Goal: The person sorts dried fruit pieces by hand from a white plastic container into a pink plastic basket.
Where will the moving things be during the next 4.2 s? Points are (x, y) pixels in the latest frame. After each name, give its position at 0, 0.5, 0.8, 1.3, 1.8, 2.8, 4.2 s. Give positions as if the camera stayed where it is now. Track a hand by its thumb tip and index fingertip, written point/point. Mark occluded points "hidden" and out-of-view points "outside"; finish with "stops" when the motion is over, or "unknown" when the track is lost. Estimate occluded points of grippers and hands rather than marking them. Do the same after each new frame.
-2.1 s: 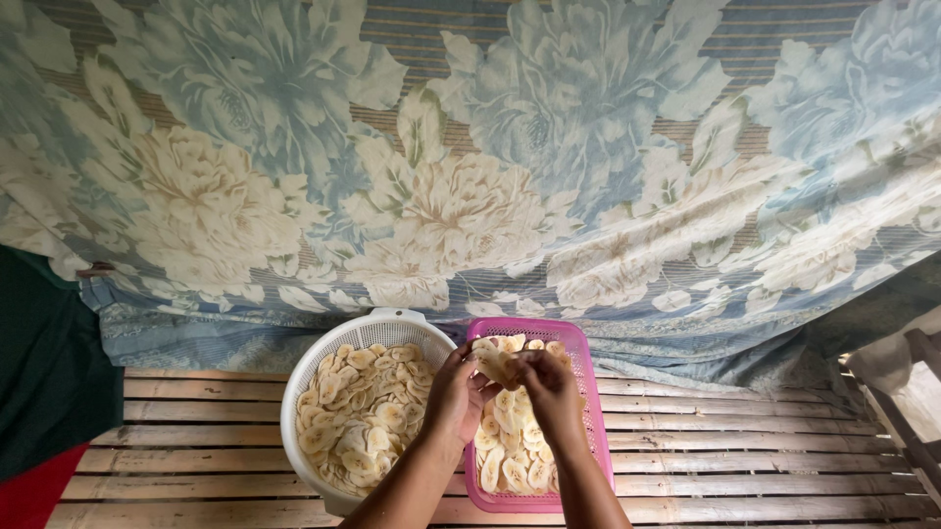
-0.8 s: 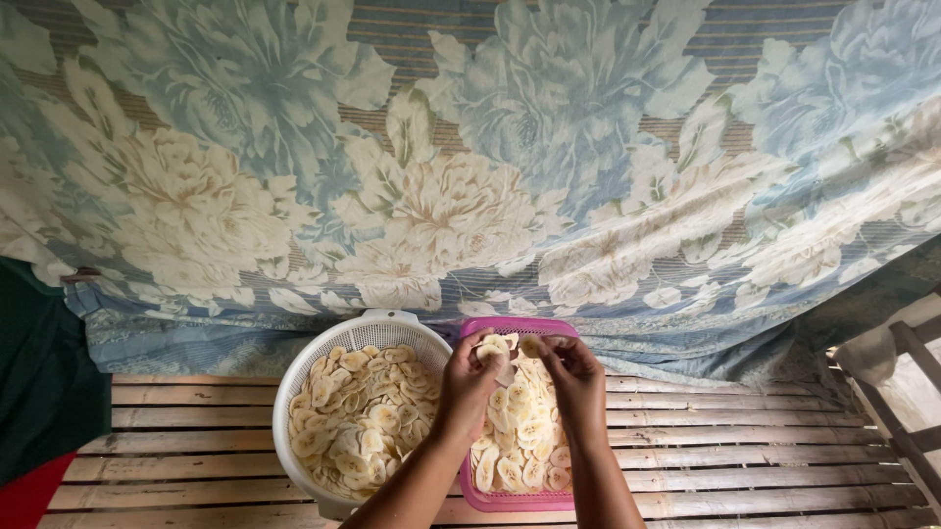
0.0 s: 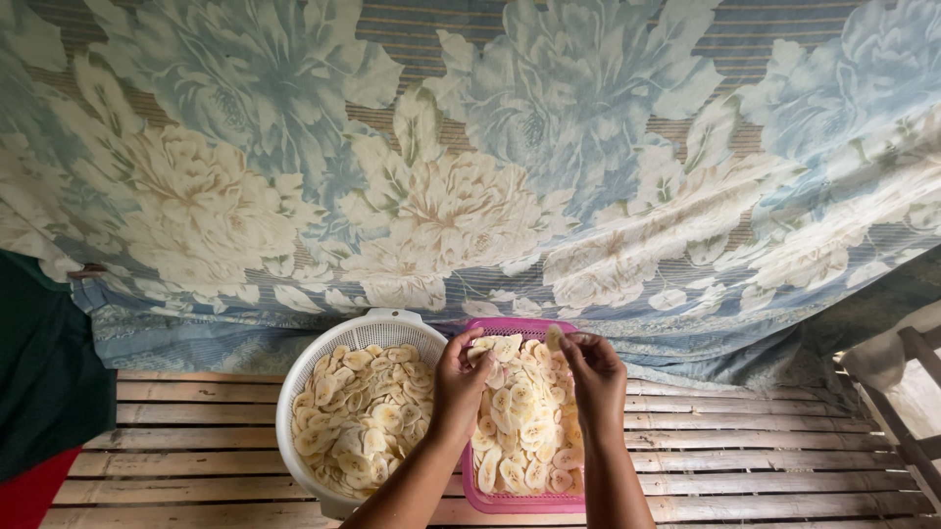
clump of pale banana slices: (481, 347) (493, 368) (498, 369) (488, 368) (485, 364) hidden hidden
left hand: (491, 355)/(483, 333) (488, 359)/(488, 342) (494, 363)/(499, 355) (478, 360)/(482, 354) (472, 357)/(475, 354) (455, 369)/(460, 343) (420, 388)/(425, 390)
right hand: (565, 344)/(564, 339) (540, 350)/(535, 341) (531, 357)/(531, 350) (538, 352)/(539, 348) (505, 374)/(502, 363) (544, 362)/(539, 354) (548, 366)/(544, 358)

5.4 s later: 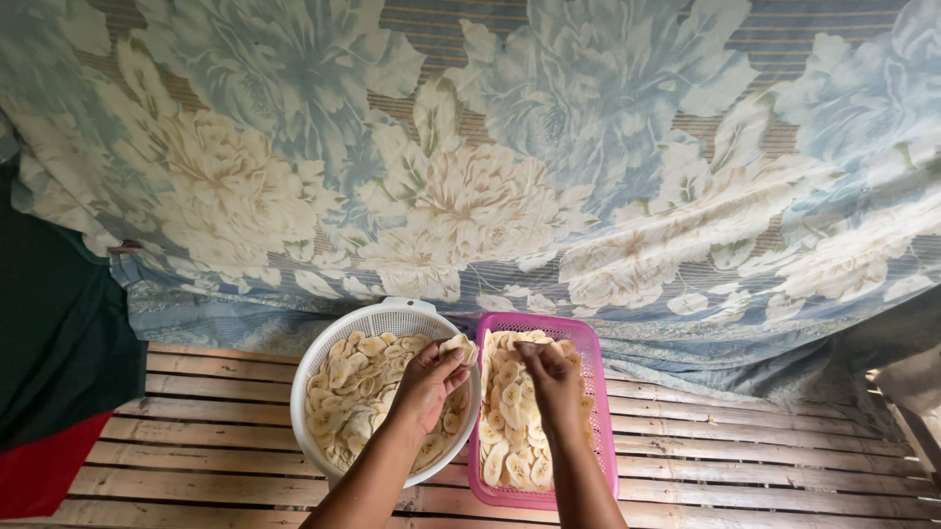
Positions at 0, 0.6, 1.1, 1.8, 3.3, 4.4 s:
clump of pale banana slices: (459, 348) (486, 347) (484, 335) (491, 341) hidden hidden
left hand: (459, 353)/(461, 346) (484, 350)/(487, 335) (481, 337)/(484, 323) (486, 340)/(489, 331) (463, 395)/(466, 376) (461, 345)/(455, 332)
right hand: (522, 351)/(517, 348) (506, 360)/(503, 353) (536, 346)/(538, 338) (553, 341)/(546, 340) (516, 359)/(515, 358) (483, 375)/(482, 369)

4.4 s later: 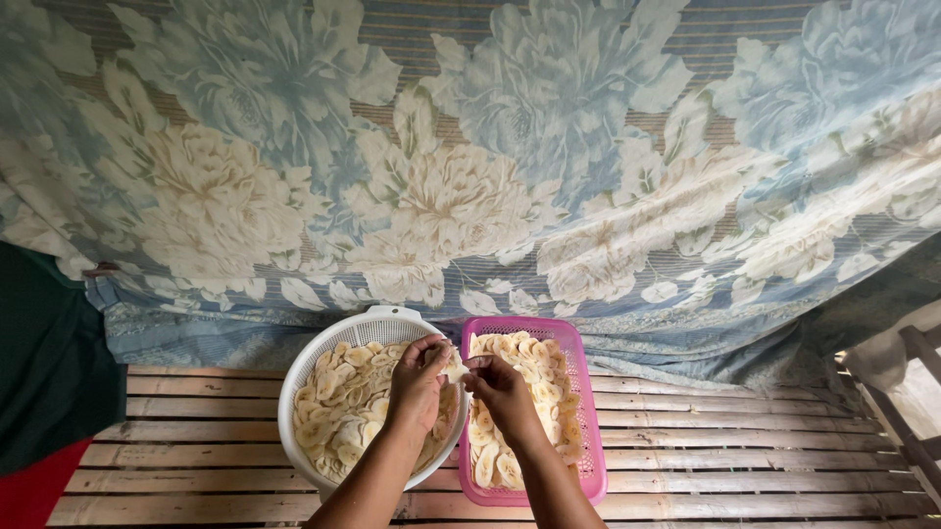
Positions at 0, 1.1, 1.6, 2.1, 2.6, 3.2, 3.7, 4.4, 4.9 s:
clump of pale banana slices: (453, 367) (476, 357) (475, 360) (499, 363) (486, 359) (499, 362) (473, 348) hidden hidden
left hand: (445, 349)/(438, 337) (469, 356)/(467, 338) (468, 358)/(469, 344) (490, 366)/(491, 351) (482, 360)/(479, 346) (494, 369)/(493, 355) (469, 355)/(471, 346) (415, 439)/(434, 401) (413, 410)/(427, 408)
right hand: (467, 376)/(467, 370) (514, 366)/(515, 353) (522, 362)/(525, 354) (514, 362)/(510, 356) (524, 358)/(524, 353) (506, 367)/(502, 356) (535, 358)/(530, 351) (542, 352)/(535, 350) (535, 361)/(532, 367)

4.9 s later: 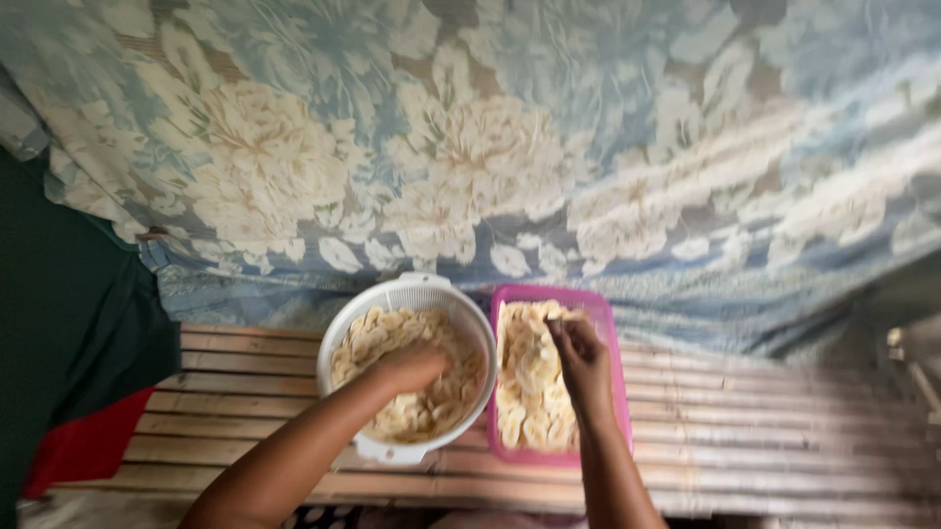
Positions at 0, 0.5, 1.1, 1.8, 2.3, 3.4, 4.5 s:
clump of pale banana slices: hidden hidden (482, 326) (491, 331) (506, 337) (495, 327) (495, 297)
left hand: (430, 372)/(444, 371) (417, 383)/(429, 379) (480, 335)/(485, 333) (496, 331)/(496, 328) (504, 331)/(512, 331) (496, 332)/(504, 331) (499, 299)/(504, 294)
right hand: (553, 331)/(550, 337) (551, 330)/(547, 331) (501, 334)/(497, 323) (550, 326)/(543, 323) (546, 328)/(540, 323) (508, 354)/(511, 342) (512, 314)/(517, 307)

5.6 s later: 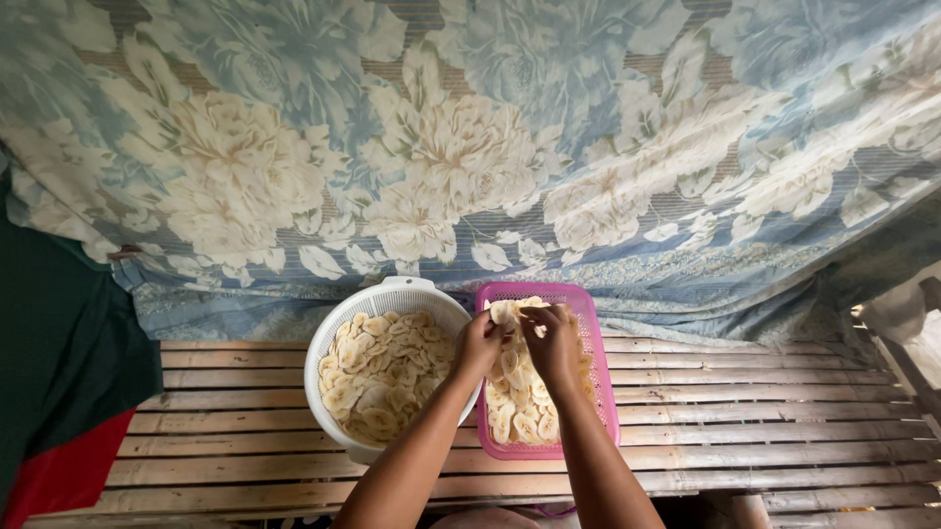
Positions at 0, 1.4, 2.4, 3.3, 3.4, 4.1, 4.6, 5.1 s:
clump of pale banana slices: (506, 314) (519, 321) (524, 326) hidden hidden hidden hidden hidden
clump of pale banana slices: hidden hidden hidden hidden hidden (436, 322) (466, 321) (466, 322)
left hand: (506, 323)/(509, 315) (511, 332)/(512, 319) (523, 336)/(521, 331) (429, 356)/(451, 348) (432, 354)/(452, 350) (427, 309)/(438, 311) (453, 332)/(464, 326) (451, 330)/(465, 323)
right hand: (522, 318)/(524, 308) (538, 316)/(536, 306) (531, 334)/(533, 329) (543, 327)/(546, 327) (543, 328)/(546, 328) (502, 339)/(497, 327) (467, 344)/(470, 333) (463, 348)/(472, 340)

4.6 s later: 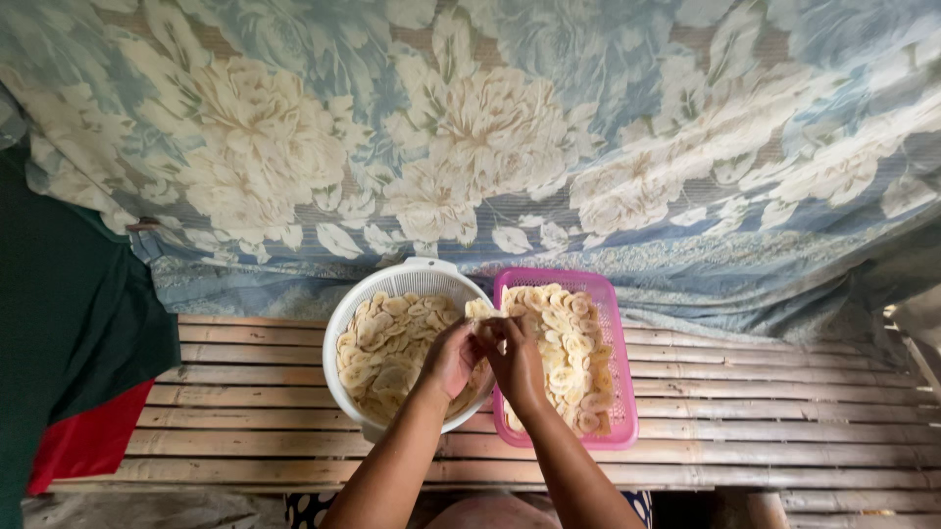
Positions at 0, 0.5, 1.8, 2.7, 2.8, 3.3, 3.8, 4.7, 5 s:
clump of pale banana slices: (481, 313) (481, 314) (489, 318) (495, 312) (493, 316) (495, 317) (497, 324) (507, 336) (503, 338)
left hand: (466, 323)/(479, 318) (465, 322)/(480, 315) (473, 316)/(490, 309) (495, 344)/(509, 320) (495, 345)/(508, 316) (486, 334)/(503, 319) (500, 330)/(507, 315) (508, 335)/(517, 333) (507, 333)/(517, 321)
right hand: (482, 338)/(485, 326) (478, 342)/(488, 333) (536, 383)/(524, 332) (495, 336)/(498, 315) (493, 335)/(499, 319) (496, 345)/(495, 335) (539, 320)/(539, 309) (525, 321)/(526, 324) (561, 307)/(554, 314)

